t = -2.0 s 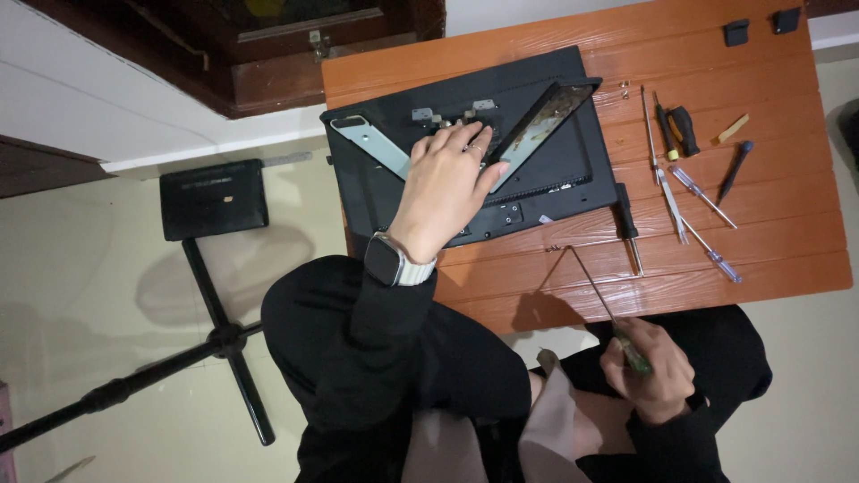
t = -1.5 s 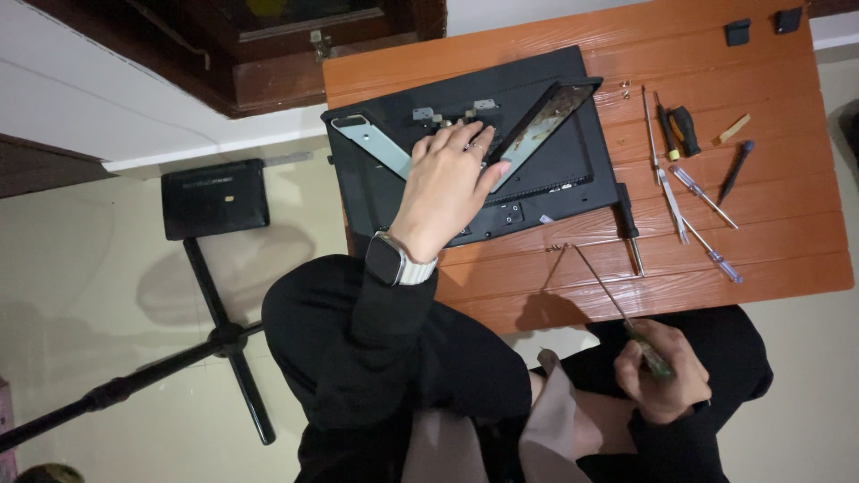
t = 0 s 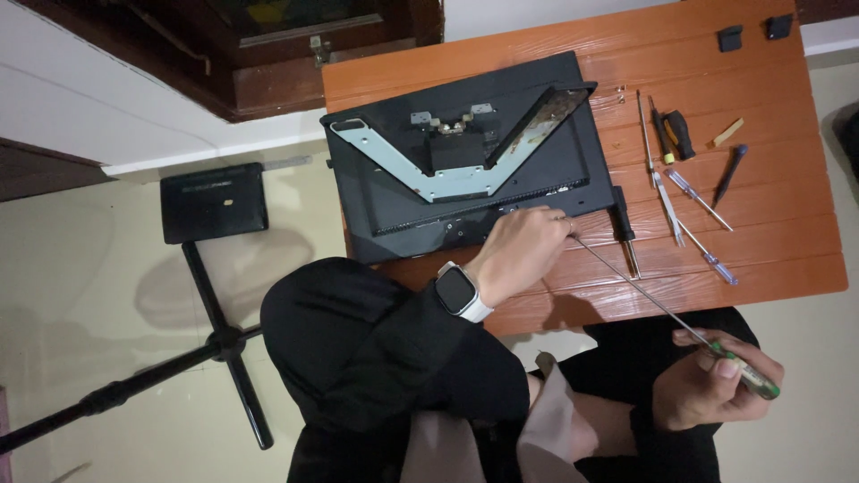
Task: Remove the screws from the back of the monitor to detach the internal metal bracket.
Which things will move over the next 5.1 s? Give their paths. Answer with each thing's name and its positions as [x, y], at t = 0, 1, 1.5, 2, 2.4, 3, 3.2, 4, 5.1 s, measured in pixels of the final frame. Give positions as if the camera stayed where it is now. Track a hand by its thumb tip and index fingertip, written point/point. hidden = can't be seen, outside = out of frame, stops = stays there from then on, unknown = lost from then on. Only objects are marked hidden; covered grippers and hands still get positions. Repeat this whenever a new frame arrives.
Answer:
long green-handled screwdriver: [675, 318] [706, 319] [623, 262] [594, 262] [596, 222] [599, 225] [601, 223] [597, 219] [594, 226]
left hand: [565, 238]/[573, 237] [569, 245]/[571, 222] [662, 308]/[664, 309] [632, 267]/[631, 292] [620, 233]/[625, 258] [625, 234]/[631, 258] [629, 230]/[634, 256] [623, 231]/[627, 250] [621, 237]/[621, 260]
right hand: [731, 354]/[727, 345] [724, 353]/[733, 342] [595, 327]/[593, 319] [597, 347]/[623, 328] [578, 412]/[580, 388] [709, 305]/[716, 314] [762, 348]/[793, 305] [650, 447]/[669, 445] outside/[548, 419]

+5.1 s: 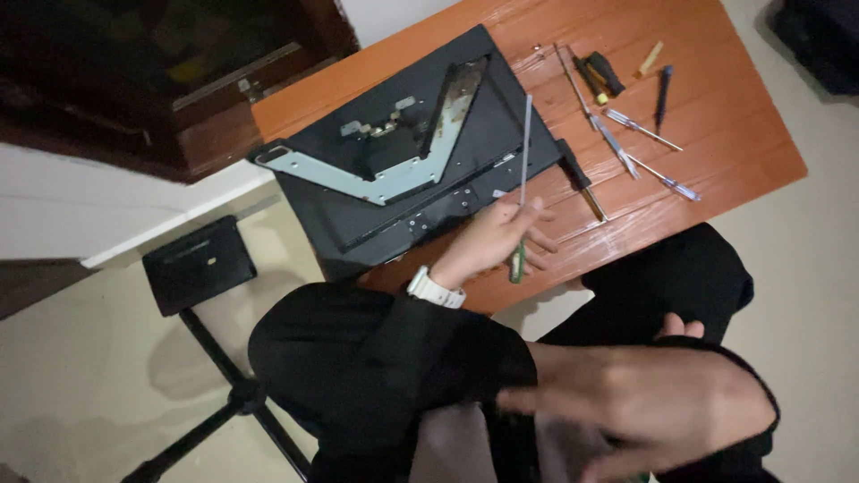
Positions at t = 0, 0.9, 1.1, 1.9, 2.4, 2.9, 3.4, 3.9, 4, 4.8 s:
long green-handled screwdriver: [522, 196] [597, 196] [597, 200] [577, 223] [582, 211] stops
left hand: [545, 201]/[560, 221] [506, 196]/[508, 183] [490, 189]/[494, 173] [488, 170]/[494, 158] [504, 165]/[503, 153] [504, 166]/[507, 155] [505, 165]/[507, 155] [508, 167]/[507, 151] [509, 167]/[507, 151] [502, 173]/[503, 155]
right hand: [580, 463]/[510, 394] [595, 230]/[598, 212] [615, 236]/[615, 226] [599, 241]/[601, 236] [616, 232]/[606, 222] [612, 233]/[604, 222] [611, 236]/[603, 224] [612, 237]/[605, 227] stops

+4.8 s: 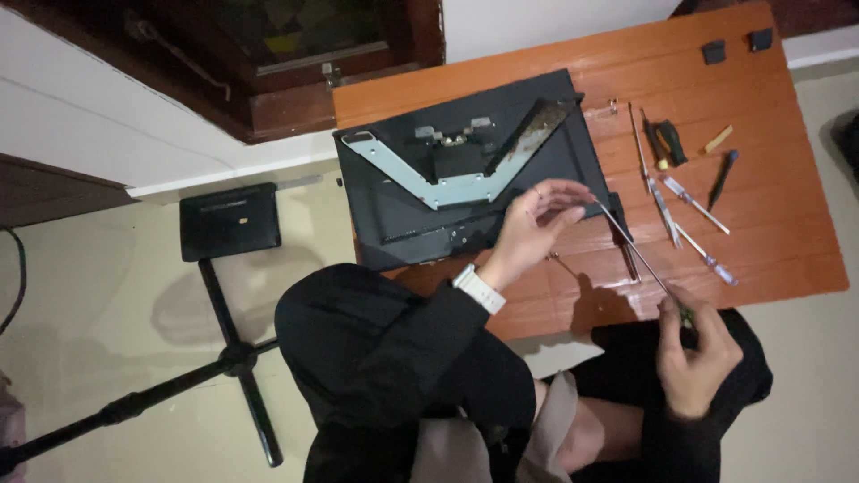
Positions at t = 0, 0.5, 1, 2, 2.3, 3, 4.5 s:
long green-handled screwdriver: [647, 267] [601, 296] [693, 275] [664, 271] [626, 279] [612, 277] [613, 277]
small metal screw: [595, 199] hidden hidden hidden [586, 206] [577, 203] [577, 202]
left hand: [581, 213]/[586, 197] [436, 168]/[454, 142] [501, 194]/[511, 184] [582, 274]/[600, 265] [577, 218]/[587, 207] [570, 207]/[576, 198] [570, 202]/[578, 194]
right hand: [674, 301]/[671, 291] [609, 322]/[612, 307] [682, 310]/[687, 303] [663, 307]/[661, 296] [637, 305]/[640, 293] [624, 303]/[624, 294] [624, 304]/[624, 294]

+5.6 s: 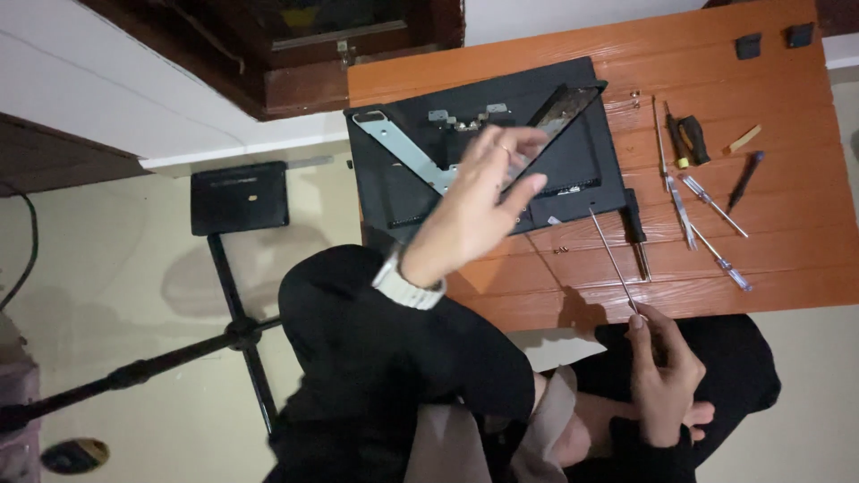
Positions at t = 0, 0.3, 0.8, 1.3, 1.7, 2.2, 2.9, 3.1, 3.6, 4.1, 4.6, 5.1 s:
long green-handled screwdriver: [627, 291] [622, 287] [539, 270] [534, 268] [532, 267] [532, 268] [529, 270] [527, 269] [541, 267] [666, 285] [670, 312] [663, 307]
small metal screw: [591, 209] [583, 208] [503, 197] [501, 194] [500, 193] [500, 194] [500, 195] [498, 194] hidden hidden hidden hidden
left hand: [542, 185]/[545, 141] [507, 206]/[520, 129] [481, 200]/[499, 130] [456, 182]/[492, 135] [459, 180]/[492, 135] [459, 181]/[492, 135] [460, 185]/[493, 136] [466, 182]/[494, 136] [462, 180]/[495, 135] [489, 184]/[499, 131] [495, 190]/[503, 129] [497, 190]/[503, 130]
right hand: [640, 318]/[639, 307] [634, 315]/[632, 305] [552, 298]/[548, 289] [546, 297]/[543, 284] [543, 293]/[541, 282] [542, 293]/[540, 281] [537, 297]/[535, 284] [538, 302]/[533, 284] [553, 297]/[546, 281] [670, 311]/[684, 308] [705, 316]/[688, 324] [698, 314]/[683, 319]

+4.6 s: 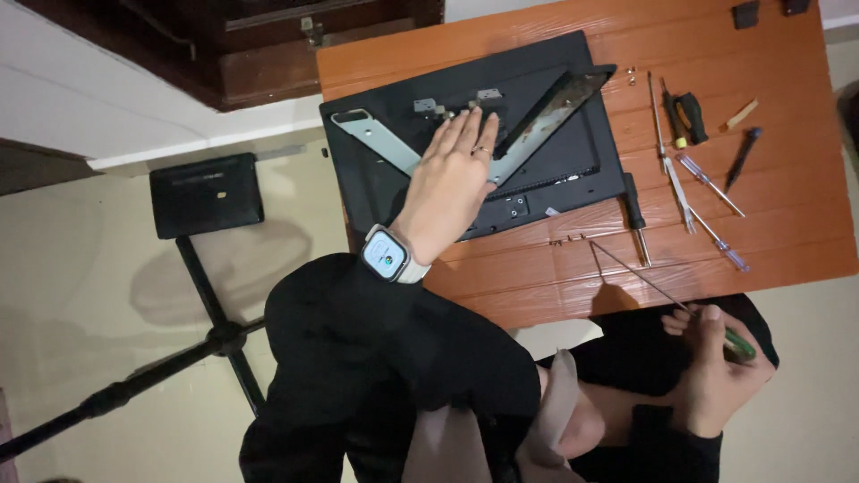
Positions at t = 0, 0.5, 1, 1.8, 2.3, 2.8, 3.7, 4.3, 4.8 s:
long green-handled screwdriver: [675, 302] [668, 297] [669, 296] [689, 310] [684, 299] [680, 299] [543, 289] [534, 280] [527, 277]
left hand: [488, 183]/[495, 116] [491, 182]/[495, 117] [493, 183]/[496, 118] [572, 249]/[566, 221] [518, 283]/[535, 251] [510, 262]/[519, 274] [502, 187]/[504, 180] [500, 191]/[501, 183] [495, 189]/[498, 182]
right hand: [712, 306]/[694, 313] [705, 304]/[688, 308] [706, 304]/[691, 306] [744, 333]/[718, 334] [732, 316]/[712, 323] [726, 312]/[705, 316] [547, 338]/[551, 320] [536, 327]/[539, 308] [530, 323]/[534, 305]

